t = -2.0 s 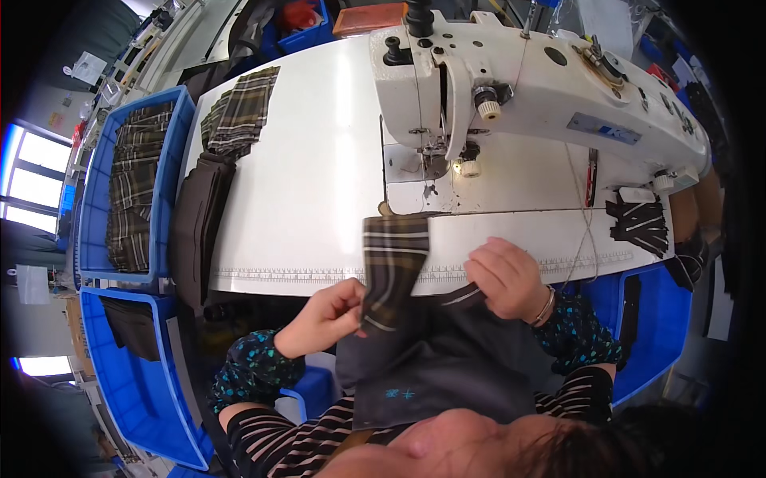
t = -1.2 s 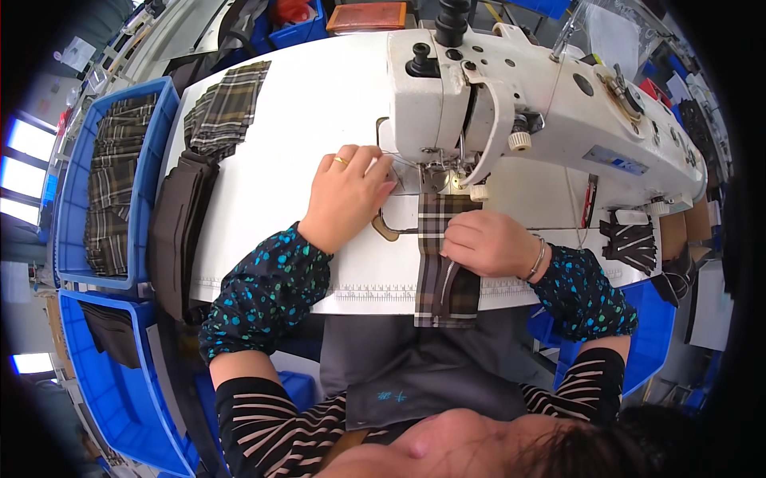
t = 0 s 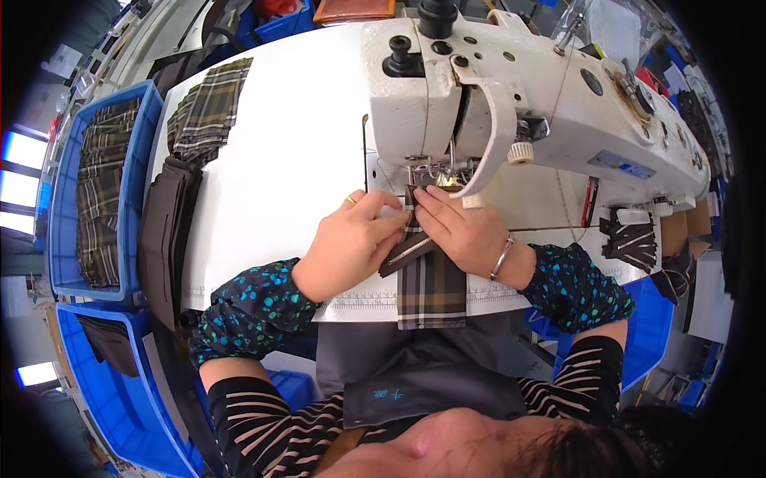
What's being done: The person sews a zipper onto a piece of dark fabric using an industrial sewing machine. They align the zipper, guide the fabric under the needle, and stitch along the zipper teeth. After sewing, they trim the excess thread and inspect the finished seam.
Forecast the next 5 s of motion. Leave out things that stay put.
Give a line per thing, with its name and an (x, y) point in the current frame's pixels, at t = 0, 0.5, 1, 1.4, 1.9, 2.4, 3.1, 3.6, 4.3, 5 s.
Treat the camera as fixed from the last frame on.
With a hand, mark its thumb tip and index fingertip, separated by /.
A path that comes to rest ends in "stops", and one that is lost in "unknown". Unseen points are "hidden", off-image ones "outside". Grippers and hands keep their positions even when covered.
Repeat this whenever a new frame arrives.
plaid fabric strip: (432, 263) (443, 260) (443, 258) (427, 243) (427, 238) (426, 233) (430, 233) (431, 238) stops
dark zipper with metal teeth: (416, 243) (424, 243) (425, 242) (422, 226) (429, 273) (456, 315) (434, 265) (429, 256) (425, 243) (419, 248)
left hand: (393, 233)/(407, 207) (399, 240)/(410, 206) (397, 246)/(418, 197) (388, 225)/(406, 183) (380, 302)/(404, 288) (395, 287)/(409, 257) (404, 242)/(408, 195) (404, 247)/(415, 192) (399, 248)/(408, 196) (392, 248)/(413, 202)
right hand: (433, 233)/(422, 211) (435, 226)/(426, 213) (440, 223)/(431, 206) (441, 208)/(421, 189) (427, 259)/(416, 249) (438, 320)/(425, 299) (428, 261)/(430, 250) (423, 243)/(413, 225) (435, 225)/(424, 201) (434, 233)/(429, 210)

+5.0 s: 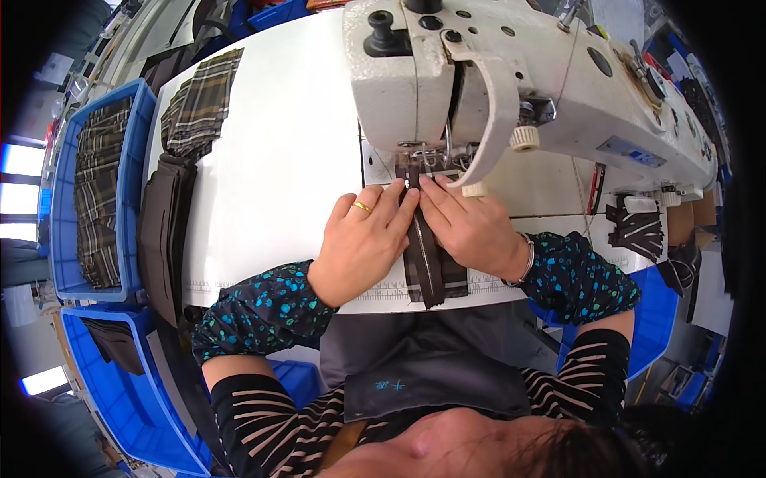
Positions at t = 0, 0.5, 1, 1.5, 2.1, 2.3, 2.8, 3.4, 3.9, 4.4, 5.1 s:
plaid fabric strip: (436, 229) (433, 226) (437, 234) (435, 236) (441, 231) (442, 232) (450, 213) (449, 215) (447, 212) (448, 228) (451, 224)
dark zipper with metal teeth: (420, 237) (414, 231) (416, 239) (416, 238) (423, 232) (424, 231) (424, 223) stops
left hand: (392, 236)/(412, 189) (387, 207)/(410, 178) (394, 221)/(408, 187) (393, 219)/(414, 185) (402, 205)/(420, 175) (403, 207)/(415, 176) (399, 241)/(422, 210) (406, 292)/(421, 274) (410, 307)/(423, 295) (410, 307)/(425, 298) (258, 262)/(241, 237)
right hand: (435, 221)/(429, 197) (432, 226)/(436, 209) (434, 242)/(425, 199) (437, 247)/(429, 204) (438, 234)/(434, 189) (439, 234)/(433, 189) (444, 293)/(441, 270) (438, 305)/(431, 293) (439, 309)/(438, 297) (423, 250)/(411, 195) (435, 259)/(423, 197)

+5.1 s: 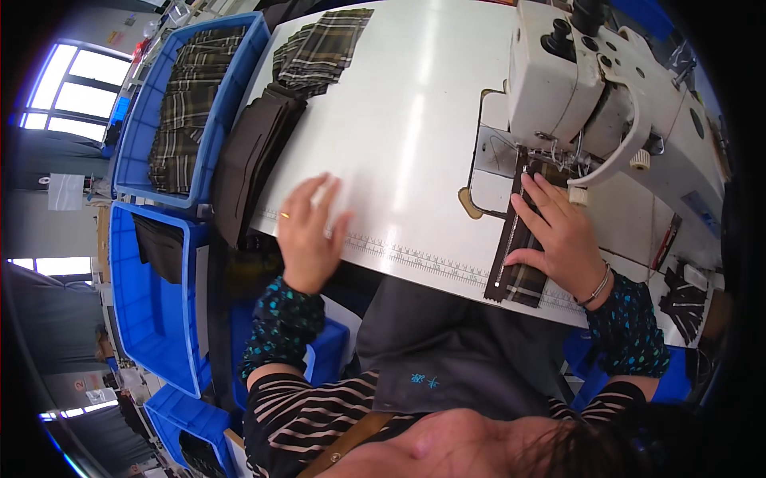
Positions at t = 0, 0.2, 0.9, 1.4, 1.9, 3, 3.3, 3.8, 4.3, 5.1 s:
dark zipper with metal teeth: (511, 223) (511, 221) (507, 226) (507, 227) (489, 248) (505, 232) stops
dark fabric panel with slit: hidden (249, 152) (247, 153) (251, 153) (461, 253) (468, 252) (470, 247) (472, 223) stops
left hand: (343, 211)/(336, 181) (254, 172)/(247, 166) (241, 177)/(242, 160) (255, 175)/(255, 155) (503, 228)/(515, 201) (486, 201)/(515, 169) (489, 192)/(514, 162) (495, 167)/(499, 146) (495, 215)/(509, 180) (494, 217)/(510, 186)
right hand: (510, 262)/(518, 199) (509, 258)/(517, 196) (503, 263)/(515, 199) (502, 263)/(513, 198) (508, 260)/(517, 209) stops

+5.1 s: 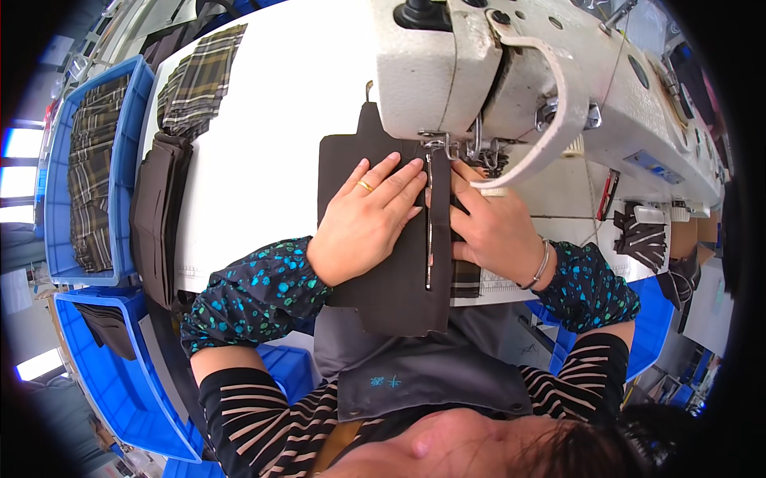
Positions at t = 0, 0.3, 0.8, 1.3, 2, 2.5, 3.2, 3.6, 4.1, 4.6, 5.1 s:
plaid fabric strip: (461, 233) (461, 233) (461, 233) (466, 235) (466, 234) (467, 234) (467, 219) stops
left hand: (410, 213)/(420, 176) (409, 208)/(421, 171) (408, 204)/(421, 167) (413, 205)/(419, 178) (413, 204)/(422, 165) (415, 202)/(421, 161) (426, 308)/(427, 256) (394, 305)/(414, 286) (388, 287)/(402, 277) (393, 294)/(408, 282) (401, 314)/(425, 285)
right hand: (444, 247)/(437, 202) (445, 247)/(435, 203) (449, 244)/(442, 204) (443, 222)/(442, 172) (436, 220)/(443, 188) (438, 217)/(448, 189) (445, 238)/(447, 214) (458, 307)/(459, 304) (452, 304)/(437, 285) (454, 302)/(445, 285) (455, 302)/(459, 302)

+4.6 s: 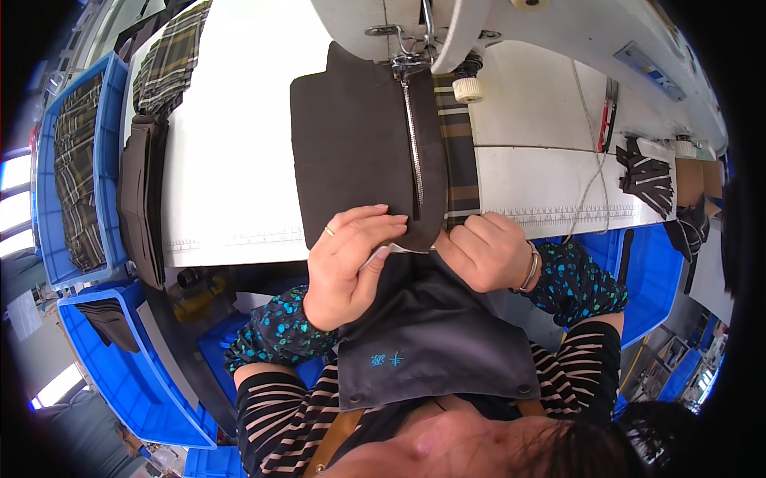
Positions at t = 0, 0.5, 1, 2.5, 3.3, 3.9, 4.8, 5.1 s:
dark zipper with metal teeth: (414, 148) (417, 152) (416, 152) (415, 153) (419, 155) (419, 154) (430, 149) (430, 146)
dark fabric panel with slit: (370, 152) (372, 155) (371, 155) (372, 161) (375, 160) (374, 159) (385, 156) (384, 155)
left hand: (381, 241)/(397, 226) (395, 265)/(417, 230) (396, 265)/(421, 230) (424, 272)/(420, 231) (406, 178)/(403, 109) (409, 179)/(403, 106) (430, 178)/(415, 102) (429, 173)/(414, 98)
right hand: (451, 248)/(439, 229) (453, 249)/(456, 248) (449, 252)/(461, 254) (430, 217)/(420, 160) (437, 223)/(419, 159) (436, 222)/(419, 154) unknown

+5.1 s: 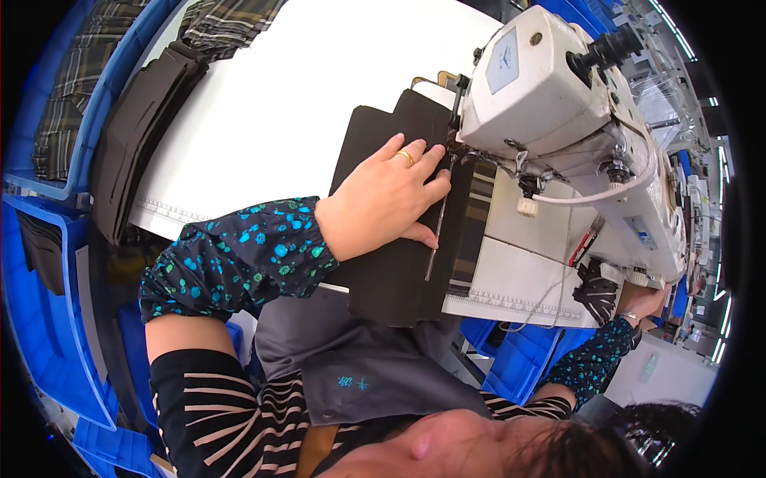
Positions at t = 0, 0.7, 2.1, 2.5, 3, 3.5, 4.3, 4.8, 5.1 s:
dark zipper with metal teeth: (440, 216) (444, 218) (438, 217) (427, 217) (431, 217) (429, 215) (431, 204) stops
left hand: (429, 239)/(445, 171) (429, 240)/(445, 176) (425, 237)/(442, 170) (415, 238)/(437, 170) (418, 238)/(438, 167) (414, 235)/(432, 167) (413, 221)/(434, 163) (414, 220)/(426, 160) (415, 221)/(426, 160)
right hand: (669, 286)/(665, 273) (688, 267)/(682, 264) (558, 246)/(559, 238) (430, 225)/(447, 183) (440, 215)/(456, 181) (523, 164)/(521, 151) (435, 235)/(450, 190) (433, 230)/(456, 183) (429, 232)/(456, 190)

